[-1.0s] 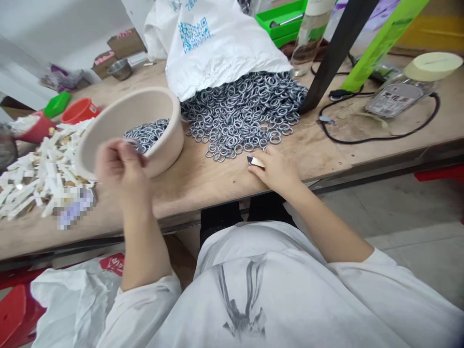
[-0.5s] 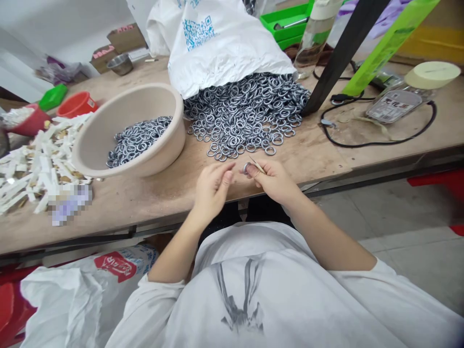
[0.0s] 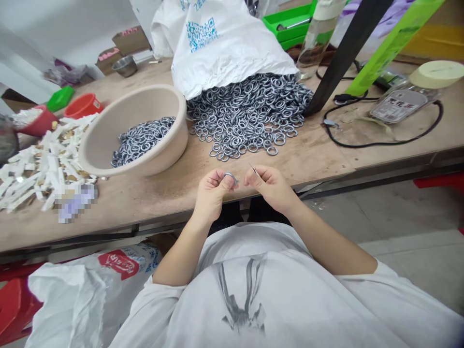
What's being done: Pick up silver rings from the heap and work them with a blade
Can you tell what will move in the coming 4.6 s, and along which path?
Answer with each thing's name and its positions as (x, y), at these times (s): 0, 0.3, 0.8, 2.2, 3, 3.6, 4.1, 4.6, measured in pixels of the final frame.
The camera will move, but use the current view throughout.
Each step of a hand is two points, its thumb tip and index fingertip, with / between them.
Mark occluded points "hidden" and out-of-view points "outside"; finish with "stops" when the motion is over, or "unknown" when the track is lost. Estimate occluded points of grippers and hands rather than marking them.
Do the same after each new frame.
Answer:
small blade with taped handle: (256, 172) (242, 191) (251, 169) (243, 190) (252, 164) (276, 143) (249, 175) (241, 187)
silver ring: (229, 180) (233, 185) (239, 195) hidden hidden hidden hidden hidden
silver ring: hidden hidden hidden (238, 184) (240, 196) (228, 189) hidden hidden
left hand: (235, 175)/(232, 182) (232, 175)/(237, 187) (237, 182)/(239, 197) (240, 180)/(235, 193) (239, 190)/(238, 202) (231, 172)/(237, 177) (242, 178)/(244, 188) (234, 178)/(236, 191)
right hand: (244, 176)/(250, 189) (235, 195)/(253, 201) (248, 169)/(261, 184) (236, 194)/(255, 199) (242, 161)/(251, 170) (266, 148)/(267, 155) (240, 182)/(237, 180) (234, 192)/(253, 200)

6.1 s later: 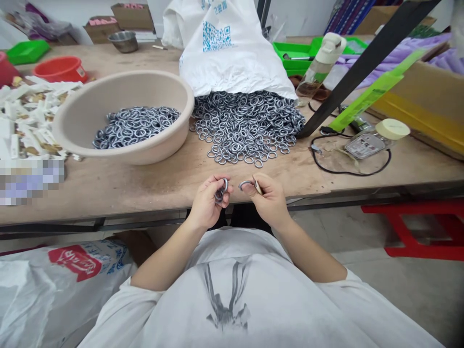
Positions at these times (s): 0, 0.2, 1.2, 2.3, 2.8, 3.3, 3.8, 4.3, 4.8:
small blade with taped handle: (257, 185) (256, 169) (238, 192) (251, 169) (242, 183) (242, 179) (234, 193) (245, 162) (243, 167)
silver ring: (246, 186) (243, 186) (231, 187) (231, 197) hidden hidden hidden hidden hidden
silver ring: hidden hidden hidden hidden (231, 182) (229, 186) (230, 186) (225, 191) hidden
left hand: (228, 179)/(227, 179) (232, 179)/(231, 179) (234, 181)/(228, 197) (236, 191)/(238, 192) (233, 178)/(230, 190) (233, 180)/(229, 194) (235, 183)/(227, 197) (229, 187)/(229, 184) (230, 180)/(221, 186)
right hand: (243, 183)/(247, 195) (250, 171)/(253, 179) (234, 196)/(245, 203) (248, 170)/(247, 165) (230, 183)/(234, 186) (240, 184)/(236, 187) (231, 194)/(243, 204) (243, 165)/(244, 162) (241, 172)/(243, 167)

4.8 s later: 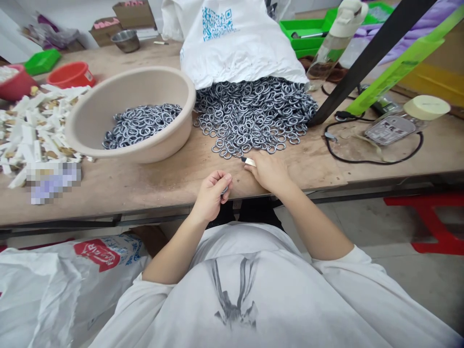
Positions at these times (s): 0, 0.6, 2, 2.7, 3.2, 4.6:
small blade with taped handle: (249, 161) (246, 177) (240, 153) (243, 170) (252, 168) (244, 162)
silver ring: hidden (235, 184) (221, 183) hidden hidden hidden
silver ring: hidden hidden hidden (232, 176) (235, 186) (218, 184)
left hand: (234, 175)/(227, 182) (235, 176)/(238, 188) (226, 173)/(226, 178) (235, 172)/(236, 173) (233, 175)/(232, 191) (224, 170)/(221, 178)
right hand: (247, 166)/(249, 162) (235, 181)/(233, 178) (237, 157)/(239, 153) (231, 168)/(236, 174) (241, 171)/(238, 180) (245, 163)/(246, 160)

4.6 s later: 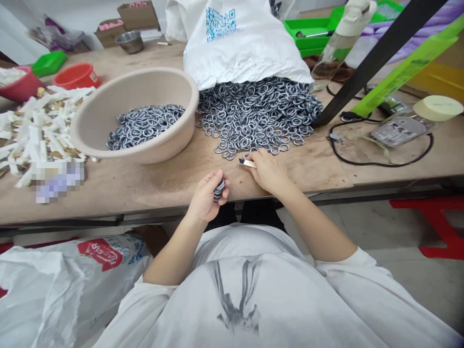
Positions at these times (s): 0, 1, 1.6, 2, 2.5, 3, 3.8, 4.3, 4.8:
small blade with taped handle: (247, 162) (248, 172) (239, 185) (241, 174) (257, 153) (249, 172) (249, 176) (248, 177) (241, 186)
silver ring: (246, 156) (238, 182) (233, 180) (239, 190) (232, 187) (239, 190) (237, 196) (230, 193) (230, 196)
left hand: (227, 171)/(224, 179) (244, 177)/(240, 190) (237, 179)/(232, 190) (243, 185)/(235, 199) (236, 187)/(236, 181) (242, 180)/(235, 182) (242, 181)/(235, 193) (237, 176)/(233, 188) (241, 181)/(232, 192)
right hand: (248, 164)/(249, 161) (236, 172)/(238, 180) (237, 185)/(245, 196) (241, 177)/(252, 191) (255, 156)/(256, 155) (237, 175)/(241, 179) (236, 183)/(235, 176) (246, 179)/(250, 188) (238, 184)/(251, 195)

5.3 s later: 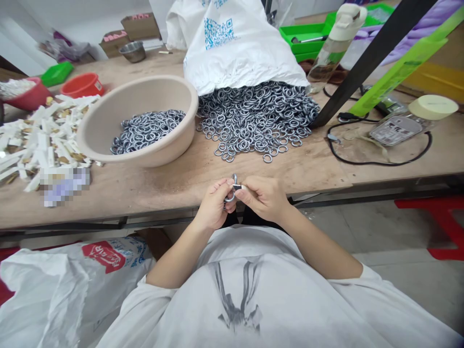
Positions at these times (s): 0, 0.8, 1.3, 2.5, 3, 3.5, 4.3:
small blade with taped handle: (240, 187) (242, 187) (245, 174) (250, 183) (257, 176) (250, 173) (245, 179)
silver ring: (230, 196) (231, 201) (233, 209) (235, 202) (232, 198) stops
silver ring: (235, 181) (238, 183) (243, 194) (241, 184) (239, 184) stops
left hand: (238, 180)/(230, 191) (241, 183)/(231, 195) (245, 190)/(238, 203) (244, 183)/(241, 192) (242, 179)/(235, 193) stops
right hand: (235, 191)/(250, 199) (237, 190)/(253, 199) (244, 175)/(253, 189) (236, 188)/(236, 185) (246, 179)/(244, 181) (249, 177)/(245, 187) (244, 183)/(242, 191)

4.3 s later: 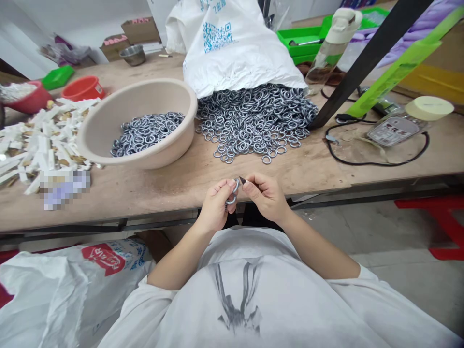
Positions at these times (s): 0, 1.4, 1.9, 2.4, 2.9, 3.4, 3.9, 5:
small blade with taped handle: (244, 181) (245, 180) (243, 180) (242, 180) (243, 181) (244, 182) (248, 185) (242, 191)
right hand: (243, 184)/(241, 192) (243, 183)/(242, 191) (242, 184)/(240, 192) (240, 185)/(238, 191) (240, 186)/(238, 191) (241, 186)/(240, 191) (235, 190)/(238, 183) (234, 196)/(251, 204)

